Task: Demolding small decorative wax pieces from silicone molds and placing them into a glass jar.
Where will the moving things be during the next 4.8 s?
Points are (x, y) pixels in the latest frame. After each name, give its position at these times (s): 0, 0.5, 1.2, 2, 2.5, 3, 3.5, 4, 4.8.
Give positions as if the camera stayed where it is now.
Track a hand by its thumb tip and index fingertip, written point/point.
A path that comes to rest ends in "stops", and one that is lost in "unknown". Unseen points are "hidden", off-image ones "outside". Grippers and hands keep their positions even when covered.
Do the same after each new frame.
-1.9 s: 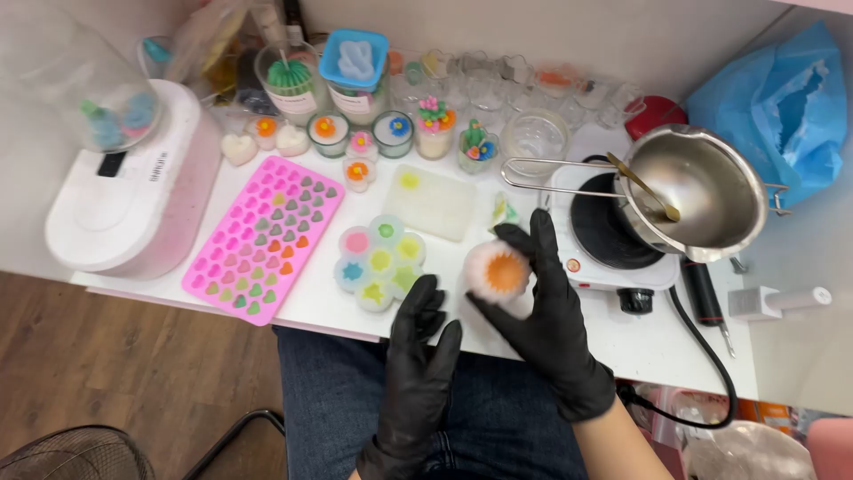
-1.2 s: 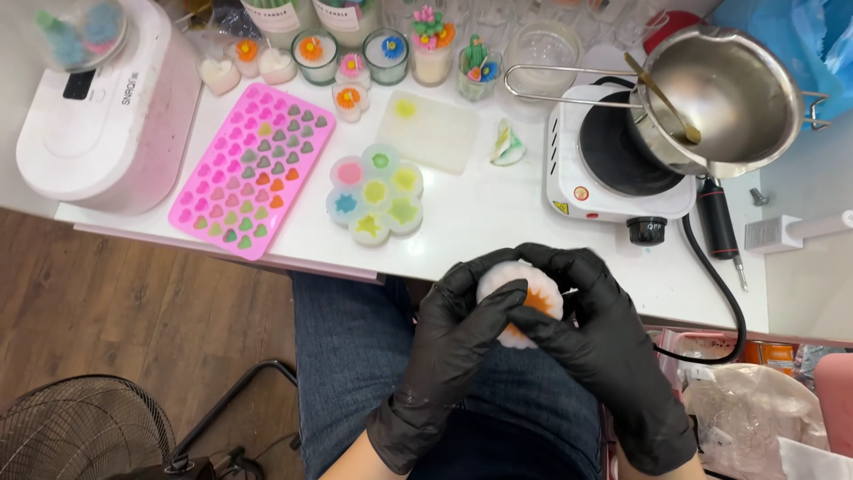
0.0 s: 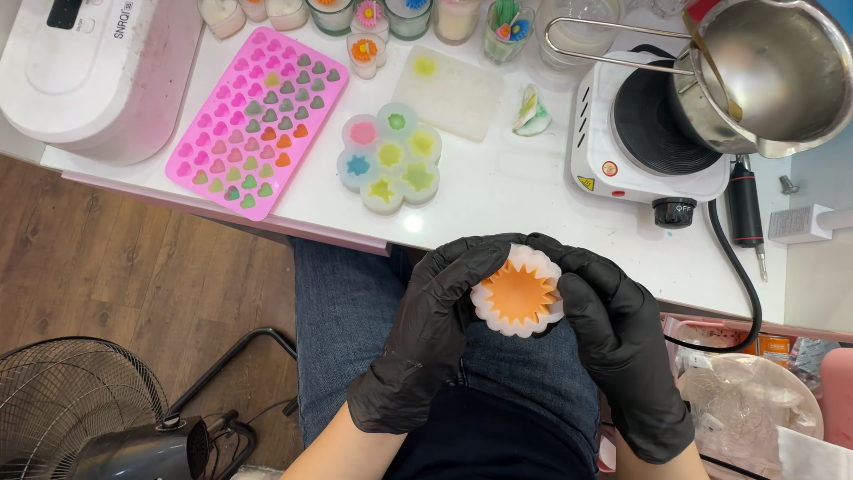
round white ribbed silicone mold: (517, 289) (506, 290) (502, 289) (499, 308) (500, 304) (504, 290) (474, 286) (502, 298) (500, 304)
orange ribbed wax cactus: (518, 292) (505, 294) (505, 306) (509, 323) (509, 313) (514, 295) (491, 302) (507, 310) (503, 326)
left hand: (483, 257)/(509, 245) (472, 251)/(498, 252) (532, 333)/(494, 217) (506, 349)/(506, 250) (505, 338)/(507, 250) (508, 314)/(500, 240) (488, 306)/(469, 254) (509, 337)/(492, 256) (498, 309)/(491, 262)
right hand: (562, 284)/(551, 253) (547, 298)/(541, 256) (522, 309)/(519, 245) (544, 310)/(535, 276) (546, 282)/(543, 270) (553, 273)/(542, 260) (508, 305)/(511, 240) (516, 309)/(517, 263) (516, 327)/(516, 263)

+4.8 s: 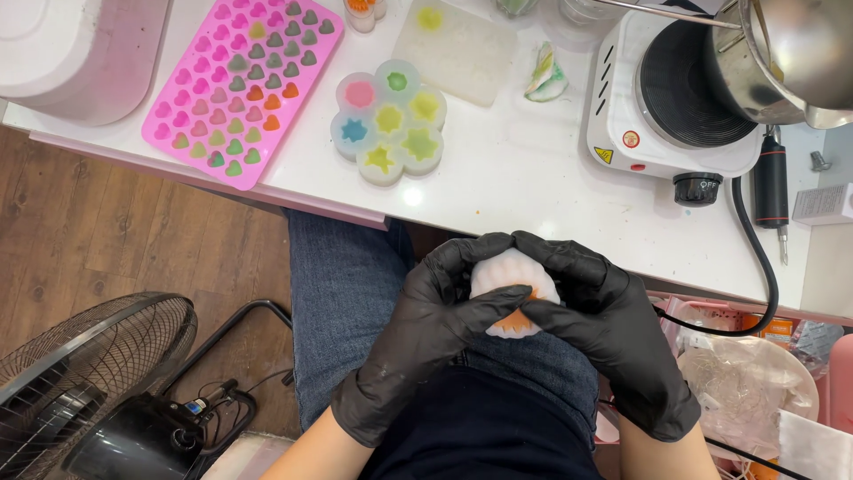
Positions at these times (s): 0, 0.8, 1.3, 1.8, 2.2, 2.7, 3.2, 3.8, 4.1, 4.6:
round white ribbed silicone mold: (513, 289) (523, 313) (524, 318) (528, 289) (538, 279) (542, 272) (554, 247) (550, 264) (529, 262) (589, 241)
orange ribbed wax cactus: (516, 312) (523, 321) (524, 323) (536, 301) (541, 291) (554, 280) (527, 269) (510, 260) (473, 240) (450, 176)
left hand: (513, 295)/(506, 244) (500, 289)/(510, 267) (487, 280)/(500, 278) (462, 275)/(470, 261) (498, 256)/(508, 228) (485, 275)/(520, 235) (578, 304)/(530, 226) (535, 280)/(504, 204) (460, 229)/(471, 182) (426, 159)/(477, 127)
right hand: (530, 313)/(531, 246) (558, 305)/(537, 261) (569, 290)/(563, 278) (578, 247)/(559, 242) (597, 239)/(575, 229) (592, 240)/(567, 238) (600, 248)/(591, 236) (604, 259)/(595, 238) (583, 253)/(577, 239) (602, 231)/(584, 217)

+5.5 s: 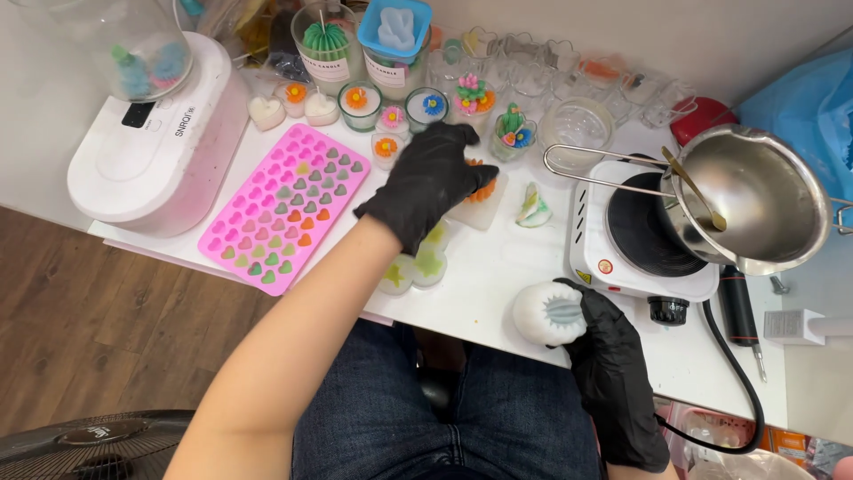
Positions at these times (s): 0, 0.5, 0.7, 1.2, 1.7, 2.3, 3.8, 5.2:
round white ribbed silicone mold: (549, 313) (507, 303) (518, 303) (534, 321) stops
orange ribbed wax cactus: (478, 183) (471, 189) (471, 189) (471, 189) (477, 189) (174, 144) (106, 151) (106, 151)
translucent rectangular silicone mold: (482, 211) (482, 211) (482, 211) (482, 211) (482, 211) (482, 211) (482, 211) (466, 199)
left hand: (494, 182)/(473, 155) (513, 345)/(503, 267) (513, 345)/(506, 268) (524, 354)/(521, 262) (483, 214)/(479, 159) (216, 158)/(155, 111) (446, 191)/(407, 157) (444, 201)/(417, 183)
right hand: (589, 305)/(574, 289) (535, 312)/(539, 264) (516, 343)/(536, 275) (551, 355)/(584, 297) (562, 336)/(576, 296) (529, 298)/(525, 265) (550, 304)/(547, 271) (571, 321)/(571, 288)

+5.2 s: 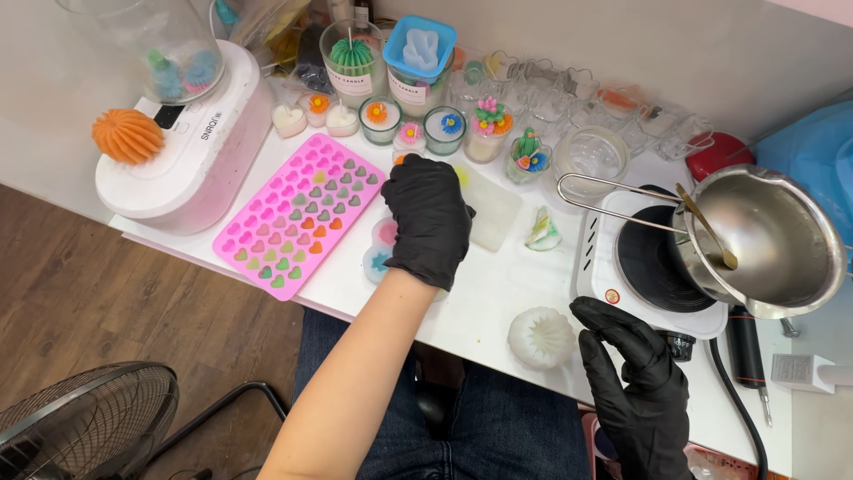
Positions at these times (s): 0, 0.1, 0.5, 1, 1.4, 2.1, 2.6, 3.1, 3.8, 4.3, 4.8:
translucent rectangular silicone mold: (488, 211) (492, 204) (506, 259) (519, 358) (533, 393) (544, 382) (461, 269) (484, 191) (477, 195) stops
small yellow wax daisy: (461, 177) (473, 173) (503, 230) (530, 335) (564, 371) (604, 345) (607, 313) (572, 199) hidden hidden (552, 307)
round clear glass jar: (590, 161) (590, 161) (590, 161) (590, 161) (590, 161) (590, 161) (590, 161) (590, 161) (590, 161) (603, 157) (517, 253)
left hand: (464, 210)/(439, 191) (474, 210)/(440, 171) (487, 256)/(480, 238) (491, 364)/(493, 329) (509, 391)/(517, 356) (523, 385)/(523, 353) (426, 261)/(425, 243) (462, 183)/(448, 145) (433, 283)/(399, 220) (459, 309)/(412, 222) (448, 303)/(401, 218)
right hand: (584, 343)/(587, 310) (585, 342)/(588, 309) (562, 338)/(571, 296) (516, 385)/(559, 308) (534, 406)/(574, 327) (622, 353)/(608, 326) (630, 319)/(614, 280) (587, 214)/(580, 186) (563, 184)/(588, 151) (573, 198)/(588, 191) (516, 302)/(522, 269)

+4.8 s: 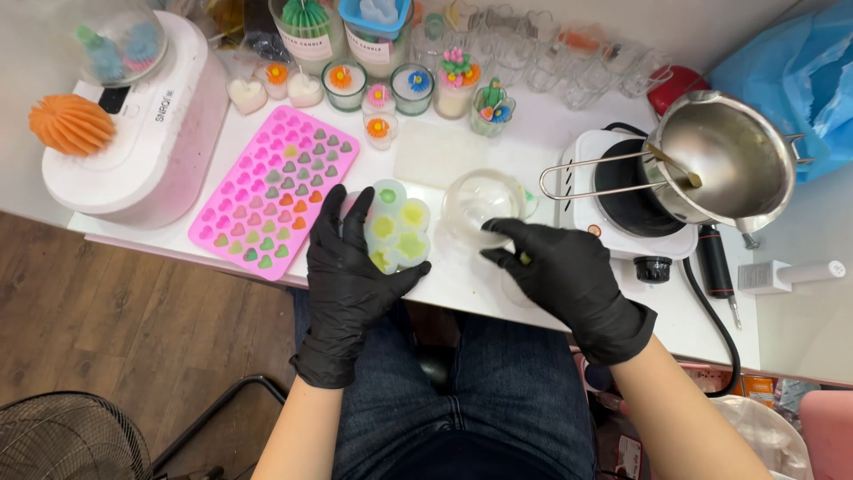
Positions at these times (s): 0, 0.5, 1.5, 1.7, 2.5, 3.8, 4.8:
small yellow wax daisy: (525, 257) (550, 277) (490, 290) stops
round clear glass jar: (484, 209) (461, 225) stops
flower-shaped multi-cavity silicone mold: (384, 229) (384, 229) (366, 236) (361, 270) (444, 360) (456, 378) (443, 336)
yellow wax succulent: (413, 213) (413, 213) (396, 220) (398, 254) (494, 364) (519, 386) (480, 351)
left hand: (424, 270)/(363, 190) (415, 269)/(350, 197) (414, 272)/(349, 206) (416, 311)/(343, 242) (441, 383)/(434, 345) (443, 393)/(449, 347) (489, 386)/(446, 340)
right hand: (490, 259)/(492, 226) (513, 304)/(514, 247) (474, 311)/(500, 255) (481, 334)/(489, 288) (514, 372)/(512, 330) (540, 357)/(518, 334) (511, 345)/(498, 322)

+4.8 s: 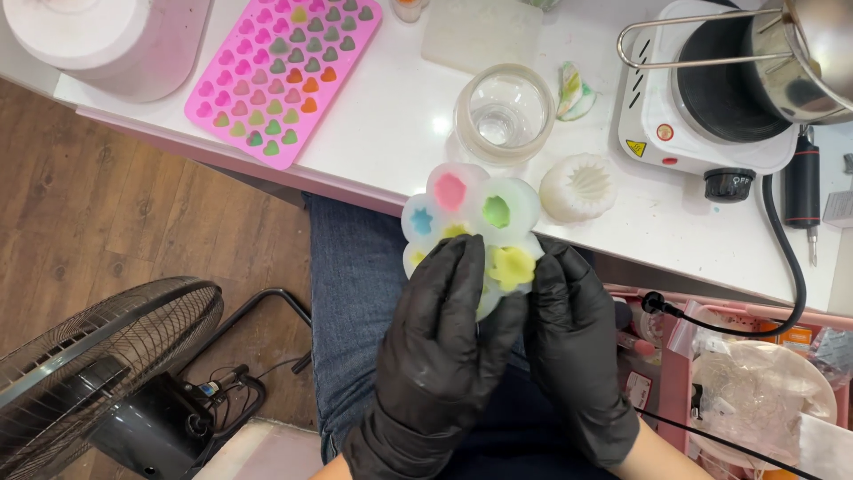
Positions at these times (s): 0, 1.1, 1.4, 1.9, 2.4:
flower-shaped multi-cavity silicone mold: (472, 240) (482, 263) (479, 257) (470, 260) (467, 249)
yellow wax succulent: (510, 267) (482, 289) (475, 290) (468, 303) (469, 295)
left hand: (518, 307)/(473, 247) (522, 303)/(457, 260) (501, 296)/(454, 263) (500, 313)/(460, 255) (499, 307)/(467, 272)
right hand: (541, 269)/(527, 244) (524, 282)/(514, 260) (514, 281)/(509, 261) (501, 298)/(504, 273) (528, 268)/(511, 262)

